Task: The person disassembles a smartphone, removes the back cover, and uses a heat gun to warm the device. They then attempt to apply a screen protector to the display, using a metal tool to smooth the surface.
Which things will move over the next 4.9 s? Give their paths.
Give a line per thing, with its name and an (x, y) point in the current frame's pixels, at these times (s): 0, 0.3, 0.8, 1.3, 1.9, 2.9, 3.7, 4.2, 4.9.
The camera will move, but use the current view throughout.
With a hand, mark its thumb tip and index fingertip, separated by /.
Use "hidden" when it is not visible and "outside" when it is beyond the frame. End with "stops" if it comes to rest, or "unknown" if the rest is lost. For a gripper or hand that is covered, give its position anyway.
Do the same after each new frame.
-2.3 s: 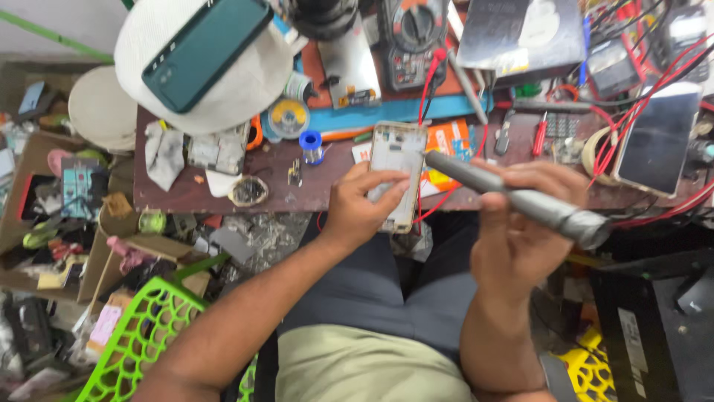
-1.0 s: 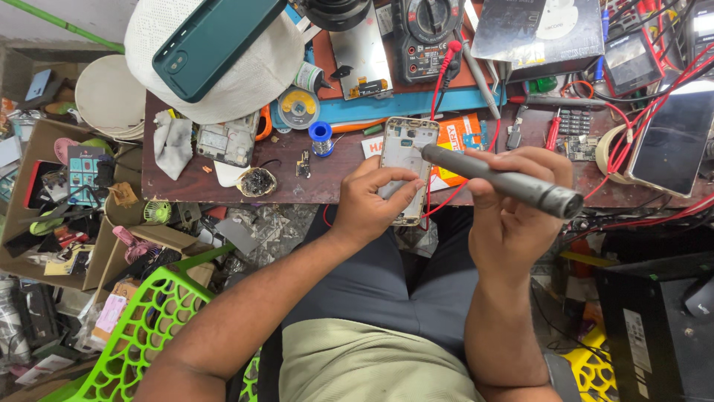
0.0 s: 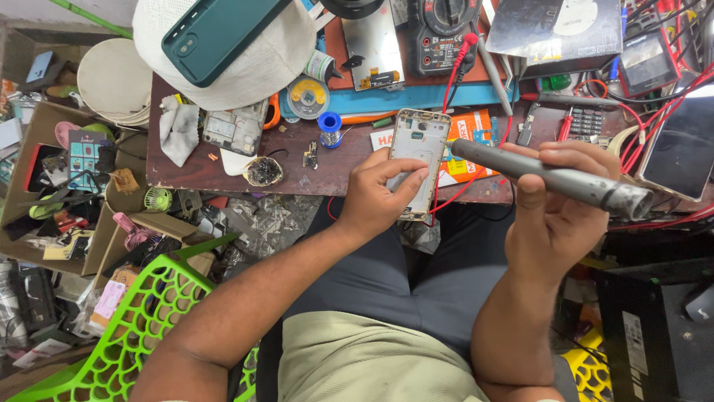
gray cylindrical pen-style tool: (547, 175) (517, 176) (448, 161) (437, 157) (466, 155) (443, 155) (454, 161) (479, 150) (560, 188)
left hand: (422, 174)/(422, 164) (425, 185)/(425, 173) (423, 198)/(426, 184) (421, 197)/(422, 188) (425, 193)/(427, 182) (422, 197)/(423, 186) (415, 166)/(419, 159) (402, 154)/(401, 162) (422, 178)/(416, 178)
right hand: (530, 180)/(553, 160) (480, 158)/(501, 161) (434, 156)/(452, 150) (433, 159)/(443, 146) (443, 151)/(465, 143) (438, 156)/(451, 146) (423, 169)/(446, 160) (441, 154)/(469, 149) (554, 204)/(623, 189)

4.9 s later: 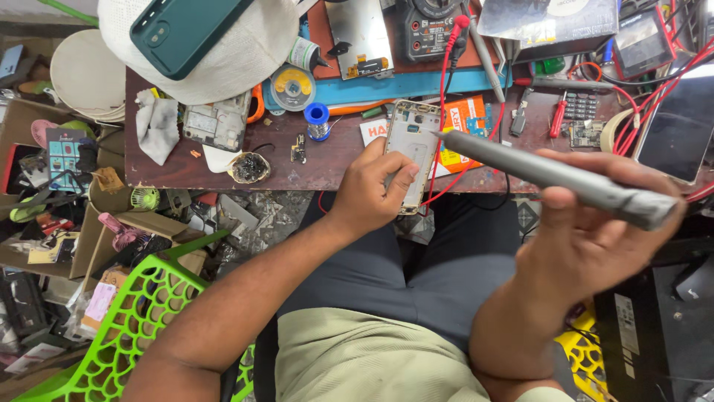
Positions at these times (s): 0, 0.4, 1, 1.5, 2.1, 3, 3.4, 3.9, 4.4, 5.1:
gray cylindrical pen-style tool: (556, 176) (495, 163) (493, 166) (488, 169) (492, 175) (558, 196) (516, 162) (517, 166) (475, 186) (498, 176)
right hand: (550, 193)/(621, 176) (491, 182)/(545, 163) (490, 184)/(539, 165) (474, 182)/(520, 169) (478, 184)/(523, 176) (560, 227)/(647, 190) (521, 185)/(583, 165) (517, 184)/(577, 165) (461, 200)/(518, 191) (487, 197)/(544, 182)

